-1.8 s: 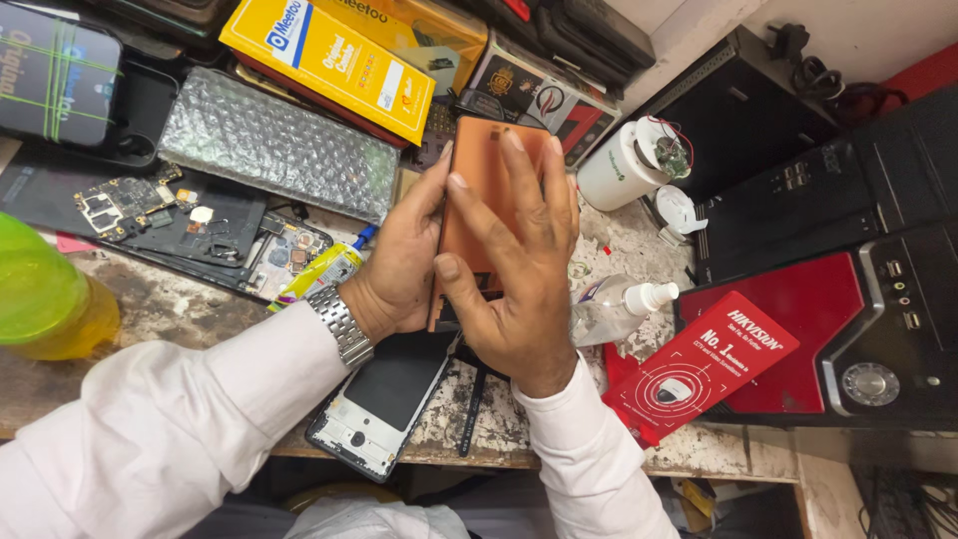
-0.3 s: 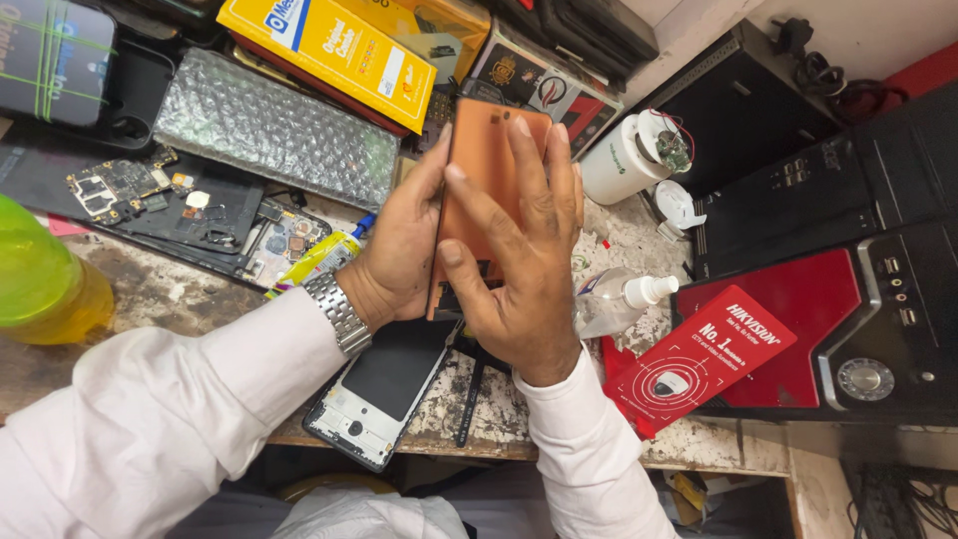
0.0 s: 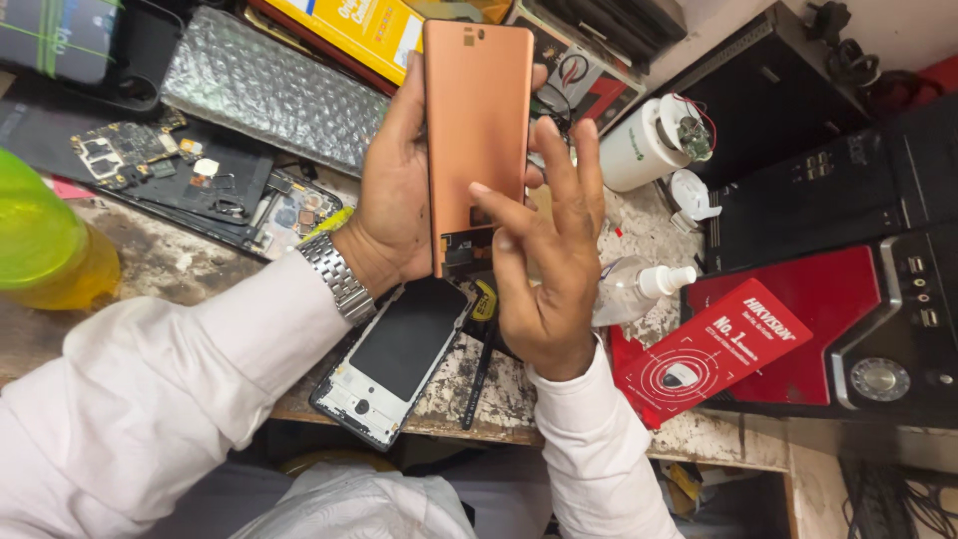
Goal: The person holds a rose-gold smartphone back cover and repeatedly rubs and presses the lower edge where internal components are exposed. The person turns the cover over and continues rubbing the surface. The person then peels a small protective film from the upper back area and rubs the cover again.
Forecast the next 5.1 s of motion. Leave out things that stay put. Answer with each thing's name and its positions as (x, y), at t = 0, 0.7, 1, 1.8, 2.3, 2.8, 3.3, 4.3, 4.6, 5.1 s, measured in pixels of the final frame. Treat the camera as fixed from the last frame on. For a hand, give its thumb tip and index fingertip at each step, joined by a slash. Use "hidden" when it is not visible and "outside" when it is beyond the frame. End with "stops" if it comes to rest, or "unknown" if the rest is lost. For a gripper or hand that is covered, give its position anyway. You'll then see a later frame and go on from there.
rose-gold smartphone cover panel: (476, 147) (461, 133) (464, 136) (465, 138) (463, 144) (467, 144) (464, 134) (446, 111) (439, 109) (435, 106)
left hand: (402, 62)/(508, 54) (359, 41)/(517, 56) (369, 42)/(499, 41) (365, 32)/(515, 42) (363, 38)/(509, 40) (367, 47)/(499, 45) (364, 34)/(500, 28) (332, 9)/(493, 29) (315, 8)/(481, 18) (321, 19)/(466, 25)
right hand: (506, 233)/(470, 201) (464, 242)/(427, 196) (454, 241)/(421, 186) (462, 249)/(418, 198) (471, 253)/(416, 206) (467, 239)/(421, 175) (472, 246)/(420, 190) (472, 253)/(451, 239) (430, 265)/(458, 262) (427, 256)/(432, 225)

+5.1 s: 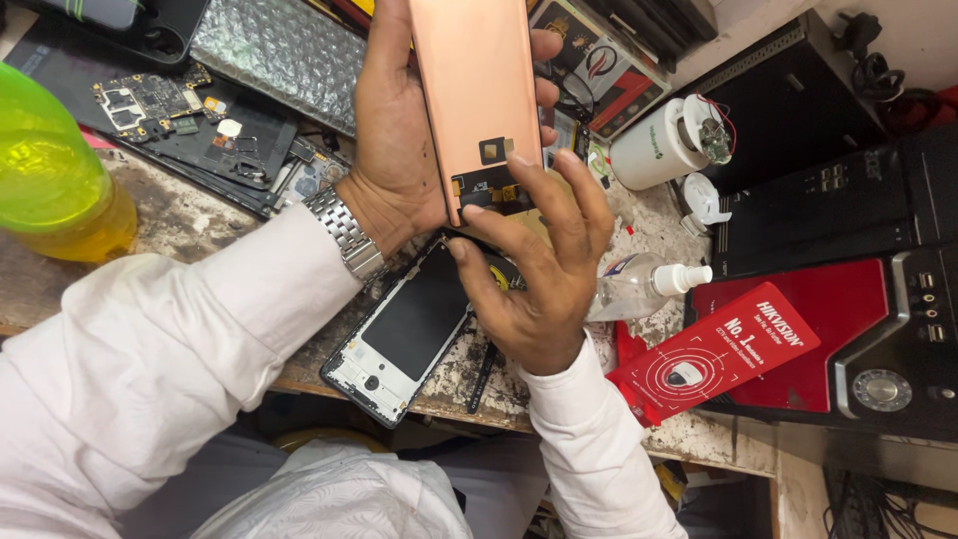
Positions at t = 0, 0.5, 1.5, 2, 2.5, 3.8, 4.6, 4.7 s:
rose-gold smartphone cover panel: (479, 87) (469, 80) (484, 117) (486, 114) (501, 121) (509, 120) stops
green plastic bottle with yellow liquid: (57, 175) (57, 175) outside (37, 5) outside (28, 209) stops
left hand: outside/(519, 7) outside/(503, 6) (397, 13)/(530, 26) (388, 2)/(524, 14) (416, 10)/(555, 29) (416, 12)/(569, 35) (399, 6)/(571, 33) (401, 8)/(568, 39)
right hand: (458, 237)/(470, 205) (447, 238)/(453, 223) outside outside outside (429, 308)/(469, 222) (427, 327)/(464, 225) (427, 321)/(465, 220)

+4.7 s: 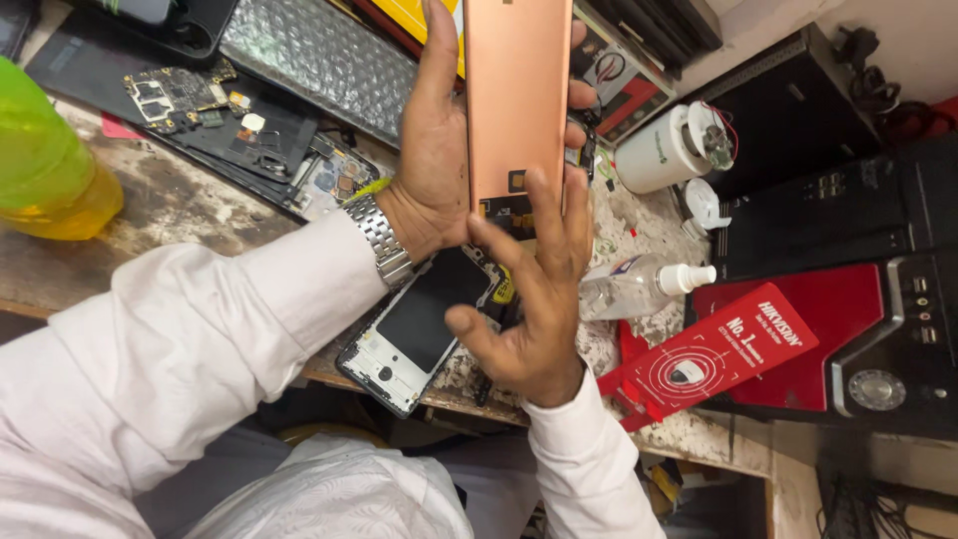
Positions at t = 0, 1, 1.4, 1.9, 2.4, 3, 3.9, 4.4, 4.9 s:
rose-gold smartphone cover panel: (516, 111) (508, 104) (507, 102) (507, 102) (512, 104) (509, 103) (503, 100) (537, 130) (539, 134)
left hand: outside/(573, 33) outside/(553, 38) outside/(554, 36) outside/(559, 40) (424, 5)/(562, 43) outside/(560, 33) outside/(550, 26) (478, 9)/(607, 40) (496, 48)/(589, 81)
right hand: (433, 299)/(471, 203) (452, 290)/(477, 220) (451, 293)/(481, 229) (448, 279)/(481, 226) (465, 284)/(501, 193) (540, 272)/(562, 281) (513, 272)/(556, 209) (575, 212)/(595, 201) (557, 204)/(587, 188)

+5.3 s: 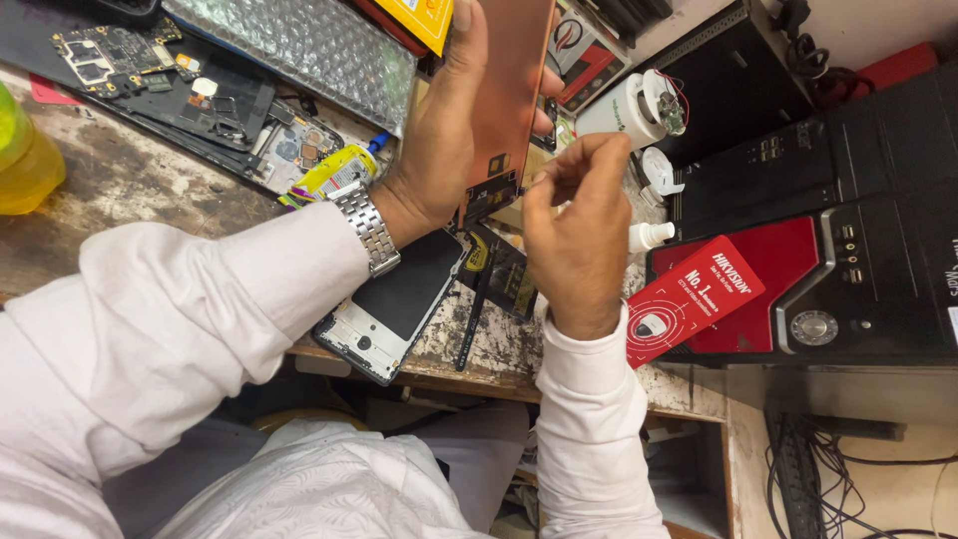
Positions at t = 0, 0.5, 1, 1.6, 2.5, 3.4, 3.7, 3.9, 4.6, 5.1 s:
rose-gold smartphone cover panel: (503, 97) (505, 98) (496, 94) (498, 94) (497, 92) (483, 88) (482, 87) (477, 85) stops
left hand: (455, 10)/(542, 50) outside/(550, 33) outside/(544, 27) outside/(540, 32) (452, 5)/(538, 35) outside/(519, 27) outside/(522, 27) outside/(517, 23) (413, 36)/(513, 44) (408, 36)/(509, 38)
right hand: (544, 172)/(573, 160) (539, 172)/(555, 156) (524, 174)/(555, 160) (525, 172)/(553, 157) (525, 170)/(549, 157) (527, 191)/(555, 164) (525, 177)/(559, 149) (525, 177)/(557, 154) (519, 172)/(548, 151) (524, 170)/(555, 160)

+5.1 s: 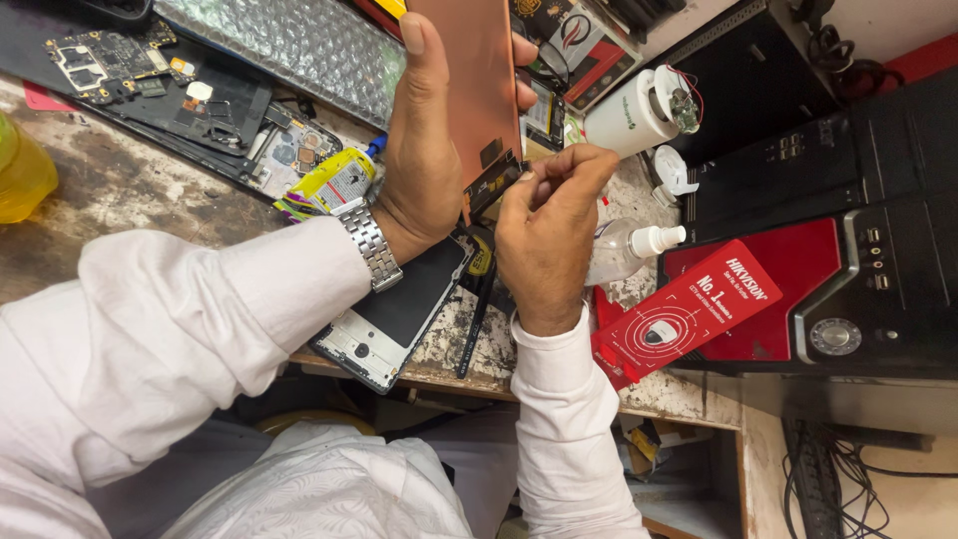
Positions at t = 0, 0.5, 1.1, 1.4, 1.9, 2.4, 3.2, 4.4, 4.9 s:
rose-gold smartphone cover panel: (470, 90) (454, 75) (469, 77) (471, 77) (491, 92) (530, 152) (531, 170) (533, 166) (525, 159)
left hand: (400, 39)/(509, 38) outside/(478, 10) outside/(506, 10) outside/(512, 7) outside/(553, 9) (503, 12)/(594, 124) (511, 22)/(601, 92) (494, 28)/(607, 139) (481, 3)/(587, 86)
right hand: (527, 174)/(558, 163) (575, 175)/(583, 179) (570, 173)/(596, 170) (623, 186)/(626, 180) (523, 259)/(549, 196) (576, 213)/(611, 148) (497, 244)/(534, 139) (566, 216)/(586, 143) (501, 208)/(535, 125)

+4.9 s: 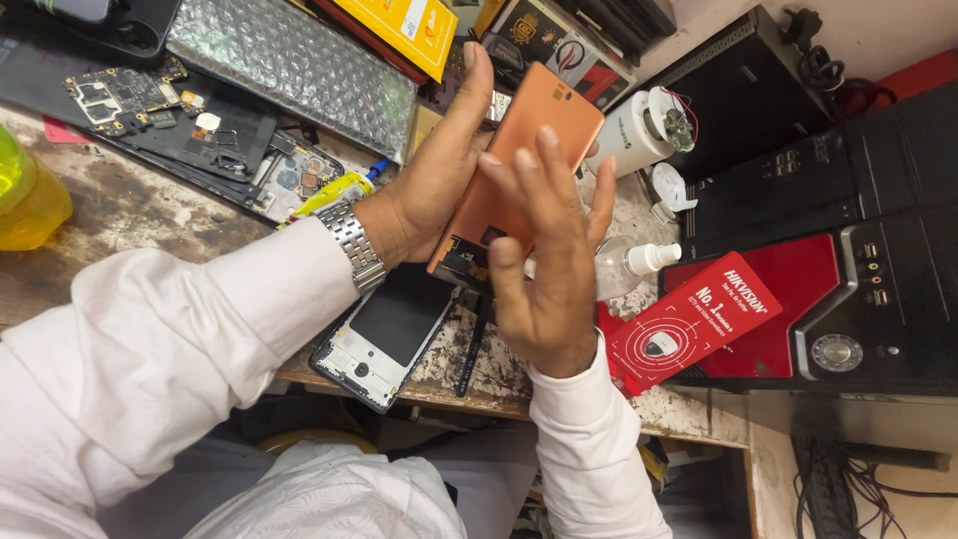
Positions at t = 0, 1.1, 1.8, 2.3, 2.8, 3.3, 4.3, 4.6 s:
rose-gold smartphone cover panel: (518, 180) (517, 183) (524, 185) (548, 204) (565, 195) (551, 193) stops
left hand: (470, 36)/(576, 109) (475, 51)/(582, 132) (489, 46)/(584, 153) (512, 91)/(551, 136) (542, 148)/(535, 145) (528, 148)/(515, 141) stops
right hand: (493, 227)/(524, 149) (520, 200)/(569, 129) (611, 174)/(582, 135) (598, 175)/(583, 141) (620, 173)/(602, 141) (584, 177)/(563, 168) (590, 176)/(570, 172) (587, 181)/(572, 164)

